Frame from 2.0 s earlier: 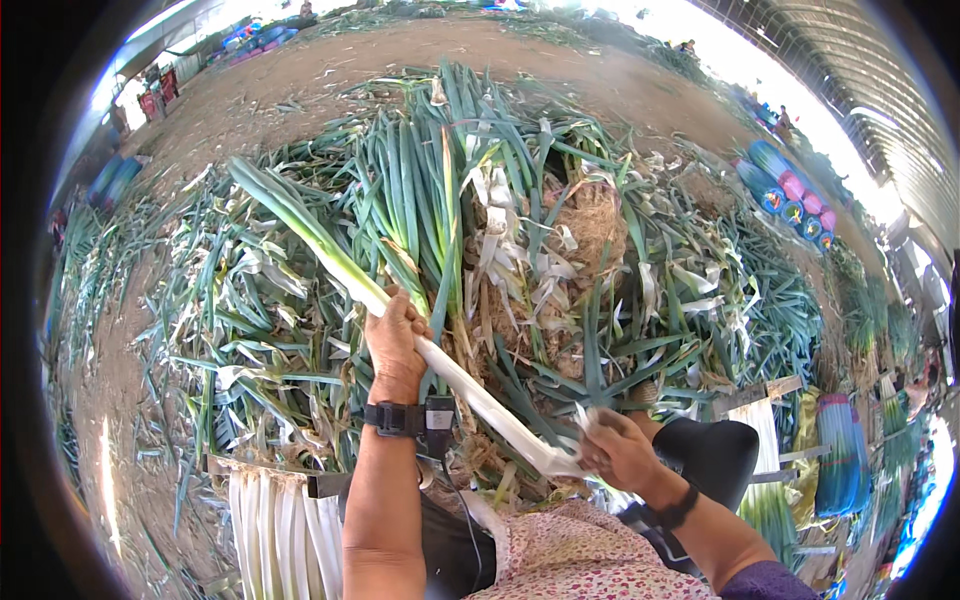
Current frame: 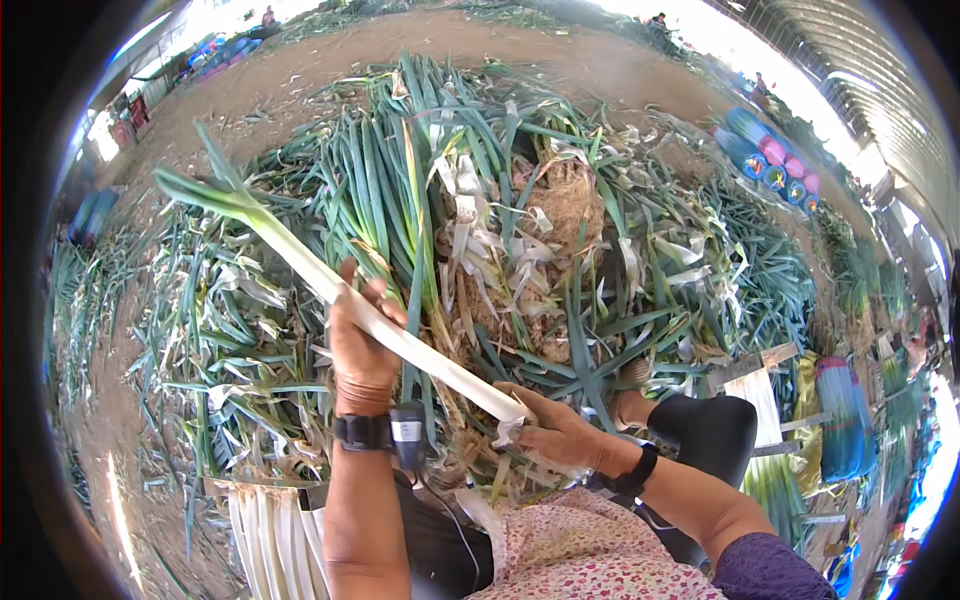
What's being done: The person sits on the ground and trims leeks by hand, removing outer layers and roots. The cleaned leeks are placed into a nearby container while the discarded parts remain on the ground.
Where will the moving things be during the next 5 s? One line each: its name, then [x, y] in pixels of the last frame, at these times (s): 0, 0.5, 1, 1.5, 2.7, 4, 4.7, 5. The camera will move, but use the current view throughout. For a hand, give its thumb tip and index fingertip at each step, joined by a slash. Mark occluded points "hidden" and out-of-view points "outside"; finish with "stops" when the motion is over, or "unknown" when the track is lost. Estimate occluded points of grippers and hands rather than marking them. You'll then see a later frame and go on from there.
long leek with white stalk: [342, 297] [321, 301] [317, 290] [304, 286] [314, 279] [305, 248] [286, 246] [289, 244]
left hand: [344, 282]/[354, 263] [332, 283]/[328, 287] [315, 286]/[326, 283] [326, 280]/[333, 288] [332, 279]/[337, 281] [338, 282]/[356, 270] [361, 285]/[355, 286] [362, 281]/[352, 286]
right hand: [513, 444]/[497, 394] [512, 515]/[492, 506] [489, 422]/[494, 397] [477, 421]/[485, 404] [480, 424]/[478, 394] [448, 380]/[460, 360] [438, 375]/[444, 361] [443, 385]/[448, 371]

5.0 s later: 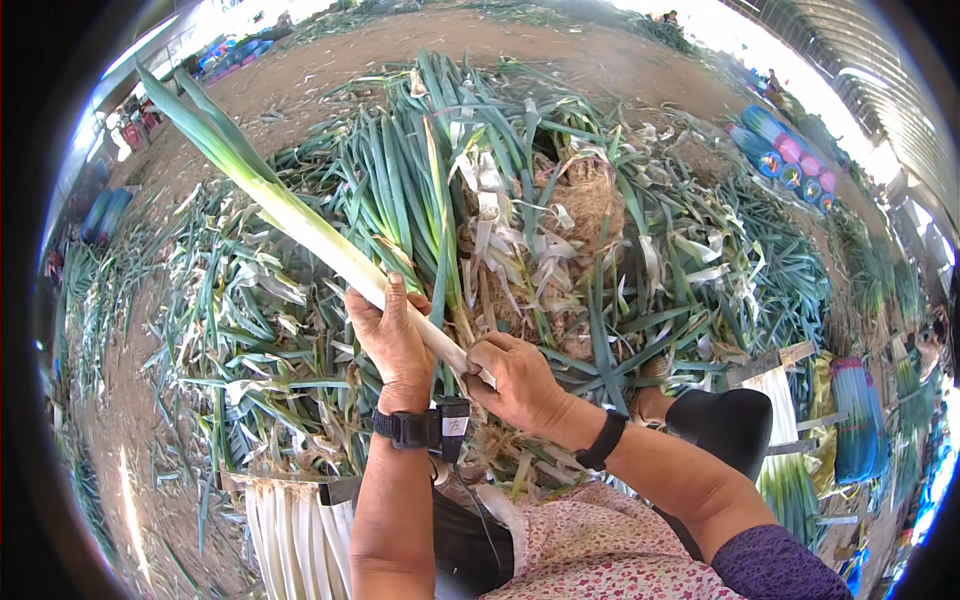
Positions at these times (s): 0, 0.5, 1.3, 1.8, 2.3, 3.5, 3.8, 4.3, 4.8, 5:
long leek with white stalk: [318, 237] [338, 271] [359, 259] [363, 255] [357, 255] [352, 272] [350, 274] [335, 284] [370, 279] [367, 280]
left hand: [392, 274]/[381, 279] [371, 269]/[358, 283] [402, 270]/[388, 278] [405, 269]/[391, 274] [402, 271]/[387, 278] [375, 272]/[372, 279] [373, 274]/[368, 282] [349, 277]/[331, 275] [376, 285]/[385, 285] [381, 287]/[387, 286]
right hand: [473, 379]/[478, 365] [549, 460]/[550, 443] [503, 414]/[503, 406] [507, 412]/[502, 405] [502, 407]/[506, 401] [502, 459]/[512, 431] [500, 458]/[507, 440] [538, 498]/[541, 482] [513, 437]/[520, 414] [516, 433]/[522, 409]

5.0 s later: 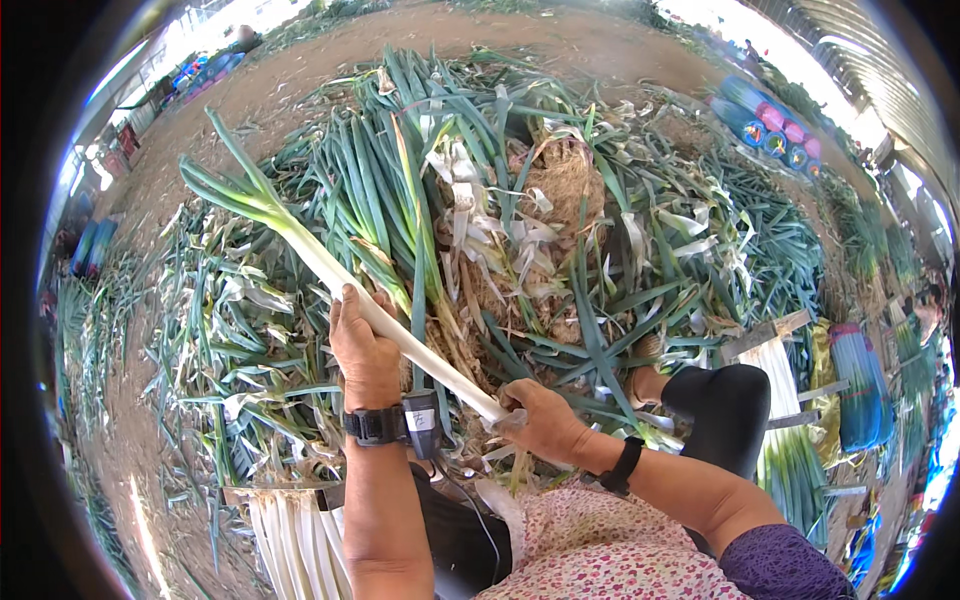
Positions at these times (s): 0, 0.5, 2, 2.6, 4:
long leek with white stalk: [339, 285] [330, 274] [353, 268] [383, 295] [321, 291]
left hand: [353, 291]/[361, 289] [354, 287]/[352, 290] [376, 286]/[380, 286] [406, 321]/[431, 328] [386, 330]/[363, 308]
right hand: [503, 426]/[507, 401] [478, 408]/[484, 388] [509, 430]/[514, 424] [506, 377]/[501, 354] [495, 485]/[483, 437]

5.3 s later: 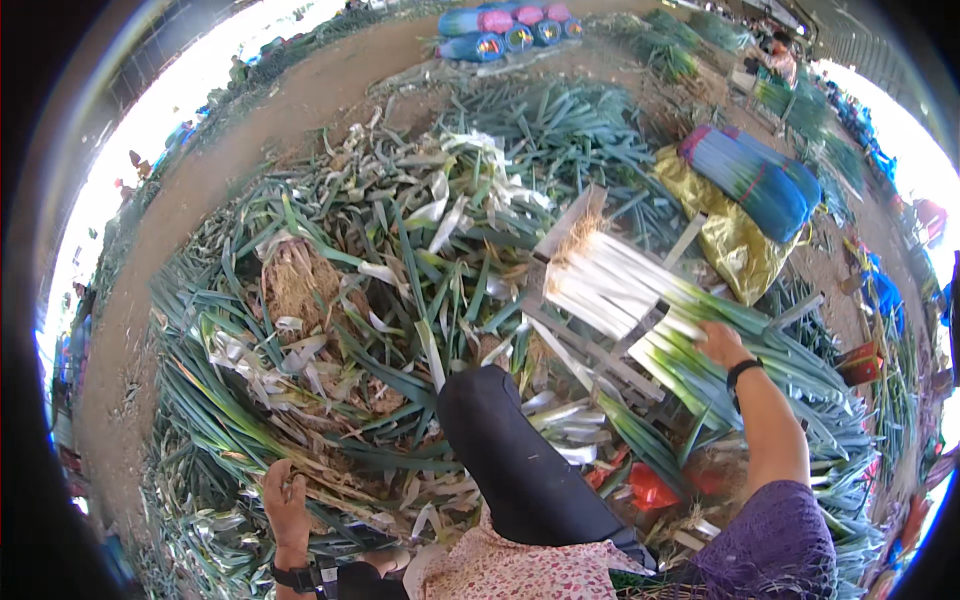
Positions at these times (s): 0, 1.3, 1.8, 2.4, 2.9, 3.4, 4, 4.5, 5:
leafy leek with roots: hidden [219, 480] [218, 488] [211, 492] [214, 503] [227, 486] [220, 486] [211, 498] [215, 499]
long green outer leek leaf: hidden hidden hidden hidden hidden hidden [146, 477] [134, 498] [163, 485]
left hand: [298, 483]/[286, 463] [225, 525]/[232, 522] [220, 534]/[224, 531] [260, 487]/[265, 477] [212, 515]/[224, 488] [234, 497]/[237, 464] [246, 477]/[254, 463] [219, 496]/[231, 478] [226, 497]/[244, 475]
right hand: [694, 350]/[697, 328] [348, 479]/[348, 466] [315, 503]/[320, 505] [295, 499]/[291, 482] [439, 465]/[440, 458] [277, 483]/[261, 469] [270, 492]/[266, 475] [375, 433]/[384, 430] [273, 497]/[265, 493]

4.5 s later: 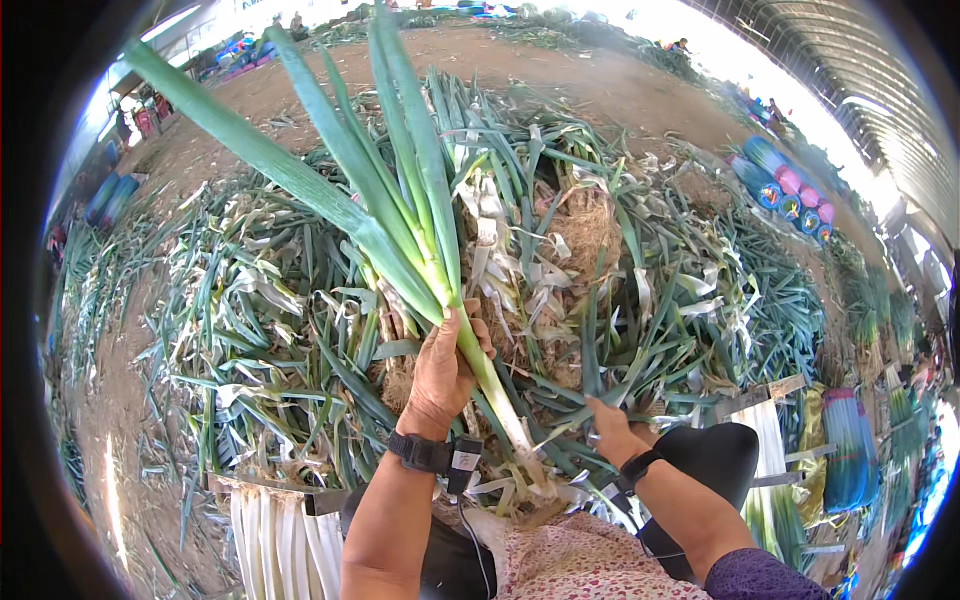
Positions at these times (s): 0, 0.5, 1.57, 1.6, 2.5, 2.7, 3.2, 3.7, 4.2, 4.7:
leafy leek with roots: [446, 300] [462, 308] [433, 315] [434, 315] [426, 312] [424, 302] [413, 318] [426, 317] [378, 317] [359, 306]
long green outer leek leaf: [293, 172] [356, 213] [656, 284] [656, 280] [553, 207] [553, 207] hidden hidden hidden hidden
left hand: [451, 308]/[477, 308] [461, 319]/[494, 321] [438, 302]/[432, 291] [436, 303]/[432, 292] [393, 297]/[440, 290] [409, 298]/[444, 297] [404, 296]/[406, 293] [446, 316]/[445, 303] [390, 289]/[380, 289] [355, 290]/[353, 285]
right hand: [587, 398]/[587, 401] [501, 369]/[484, 355] [512, 431]/[504, 414] [517, 427]/[510, 409] [483, 381]/[492, 356] [477, 377]/[489, 360] [535, 367]/[522, 350] [519, 388]/[502, 394] [548, 499]/[534, 474] [484, 421]/[489, 386]

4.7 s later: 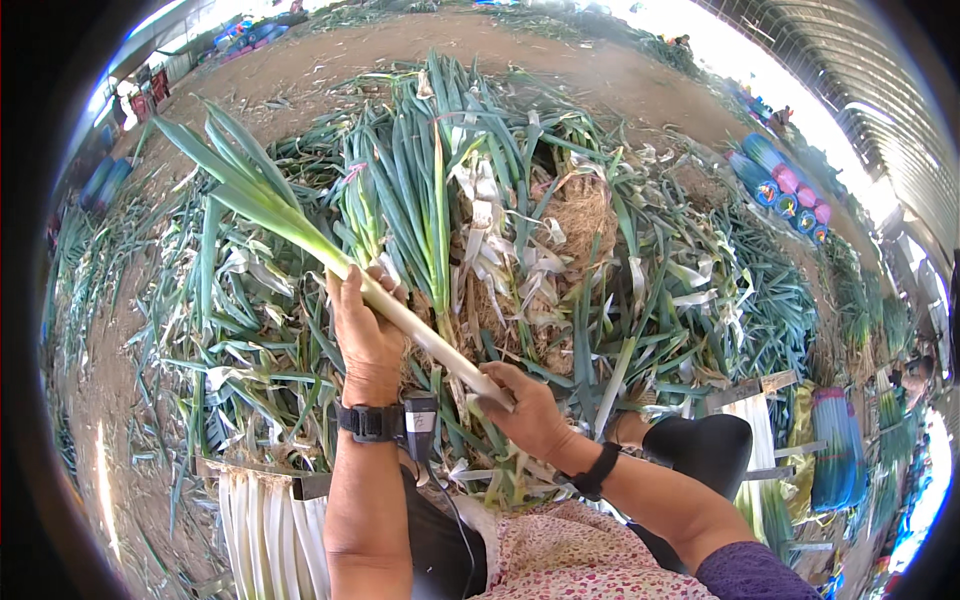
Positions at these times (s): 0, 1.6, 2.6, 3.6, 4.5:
leafy leek with roots: [357, 280] [337, 300] [336, 297] [357, 285] [378, 302]
left hand: [353, 265]/[351, 259] [326, 278]/[331, 283] [327, 268]/[332, 276] [350, 273]/[367, 249] [394, 301]/[385, 301]
right hand: [480, 403]/[486, 367] [540, 486]/[525, 474] [501, 429]/[509, 415] [495, 459]/[488, 453] [539, 452]/[531, 412]

